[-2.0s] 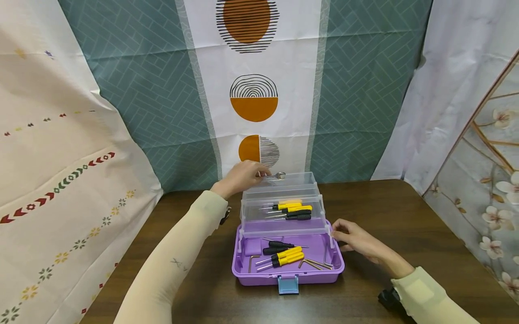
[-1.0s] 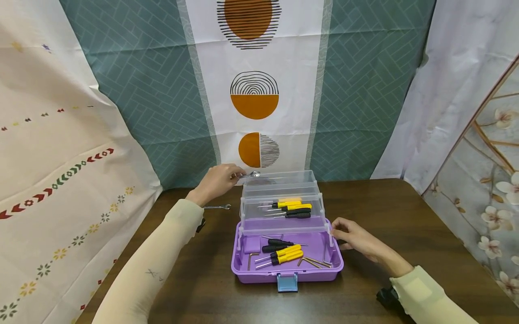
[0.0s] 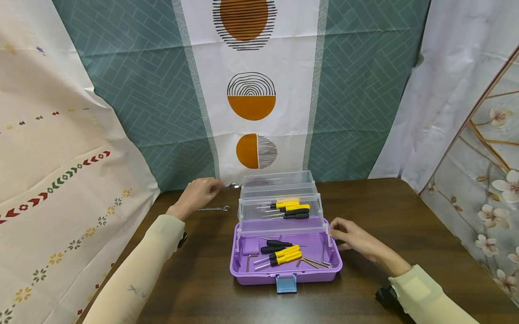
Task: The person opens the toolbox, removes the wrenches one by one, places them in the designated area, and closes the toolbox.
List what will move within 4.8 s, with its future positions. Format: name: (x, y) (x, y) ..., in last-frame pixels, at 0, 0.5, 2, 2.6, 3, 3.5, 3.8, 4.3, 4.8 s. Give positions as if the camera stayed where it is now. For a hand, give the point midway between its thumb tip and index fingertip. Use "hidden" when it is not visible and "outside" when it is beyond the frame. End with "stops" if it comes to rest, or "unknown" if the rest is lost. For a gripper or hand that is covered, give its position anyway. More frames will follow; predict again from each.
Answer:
larger silver wrench: (223, 186) (218, 198) (215, 214) (214, 218) stops
left hand: (219, 189) (216, 202) (211, 216) (212, 219) (212, 219) (211, 218) (212, 219) (214, 218) (223, 204)

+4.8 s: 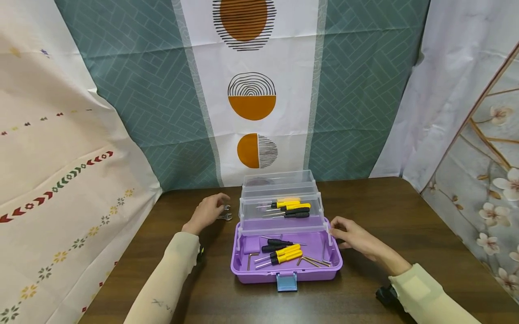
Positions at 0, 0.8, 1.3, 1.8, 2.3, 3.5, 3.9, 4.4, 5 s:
left hand: (224, 203) (232, 195) (233, 196) (236, 198) (238, 198) (240, 197) (239, 195) (238, 191) (237, 190)
right hand: (326, 232) (326, 232) (326, 231) (328, 192) (316, 190) (313, 190) (314, 188) (316, 182) (316, 179)

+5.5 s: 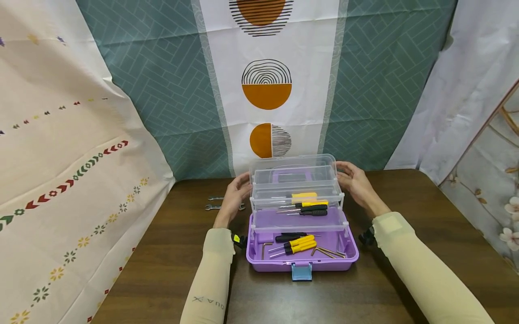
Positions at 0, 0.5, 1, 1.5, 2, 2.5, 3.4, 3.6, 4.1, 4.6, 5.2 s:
left hand: (249, 179) (249, 179) (248, 179) (247, 179) (246, 181) (245, 183) (244, 187) (244, 187) (240, 184) (246, 173) (272, 179)
right hand: (333, 170) (334, 169) (336, 170) (338, 170) (339, 172) (341, 175) (342, 177) (343, 178) (344, 181) stops

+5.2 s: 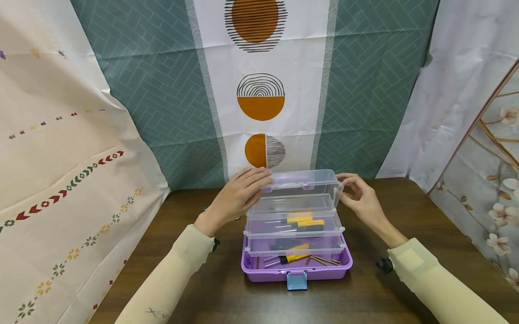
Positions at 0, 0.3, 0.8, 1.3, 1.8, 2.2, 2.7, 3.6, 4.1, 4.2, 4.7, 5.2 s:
left hand: (266, 187) (268, 189) (268, 193) (267, 195) (268, 199) (270, 205) (270, 212) (272, 206) (272, 209) (272, 210) (272, 213) (272, 220)
right hand: (338, 191) (339, 192) (339, 193) (339, 193) (324, 198) (319, 203) (320, 210) (321, 215) (321, 220) (321, 221) (321, 224) (320, 215)

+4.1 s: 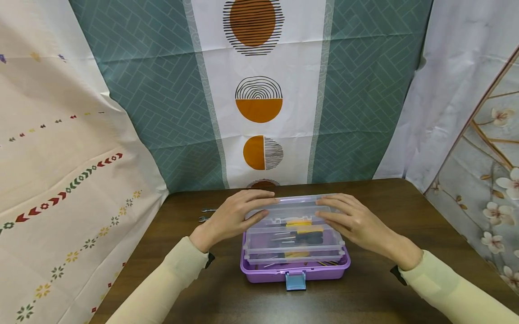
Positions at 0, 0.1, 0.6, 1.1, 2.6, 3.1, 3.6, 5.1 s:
left hand: (271, 209) (271, 210) (270, 214) (271, 220) (275, 255) (275, 261) (275, 262) (276, 266)
right hand: (319, 220) (319, 220) (318, 224) (318, 215) (320, 250) (321, 256) (321, 257) (316, 265)

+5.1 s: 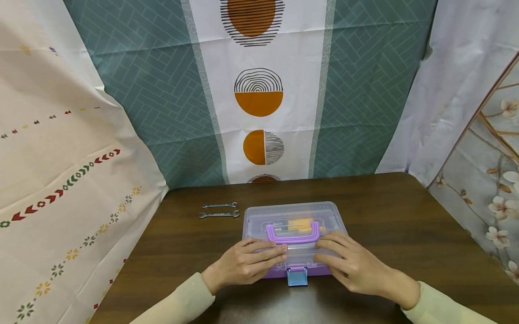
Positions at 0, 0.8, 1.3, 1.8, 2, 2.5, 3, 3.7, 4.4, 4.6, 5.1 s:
right hand: (318, 263) (297, 304) (289, 304) (290, 299) (289, 304) (288, 309) (289, 279) (290, 270) (291, 275) stops

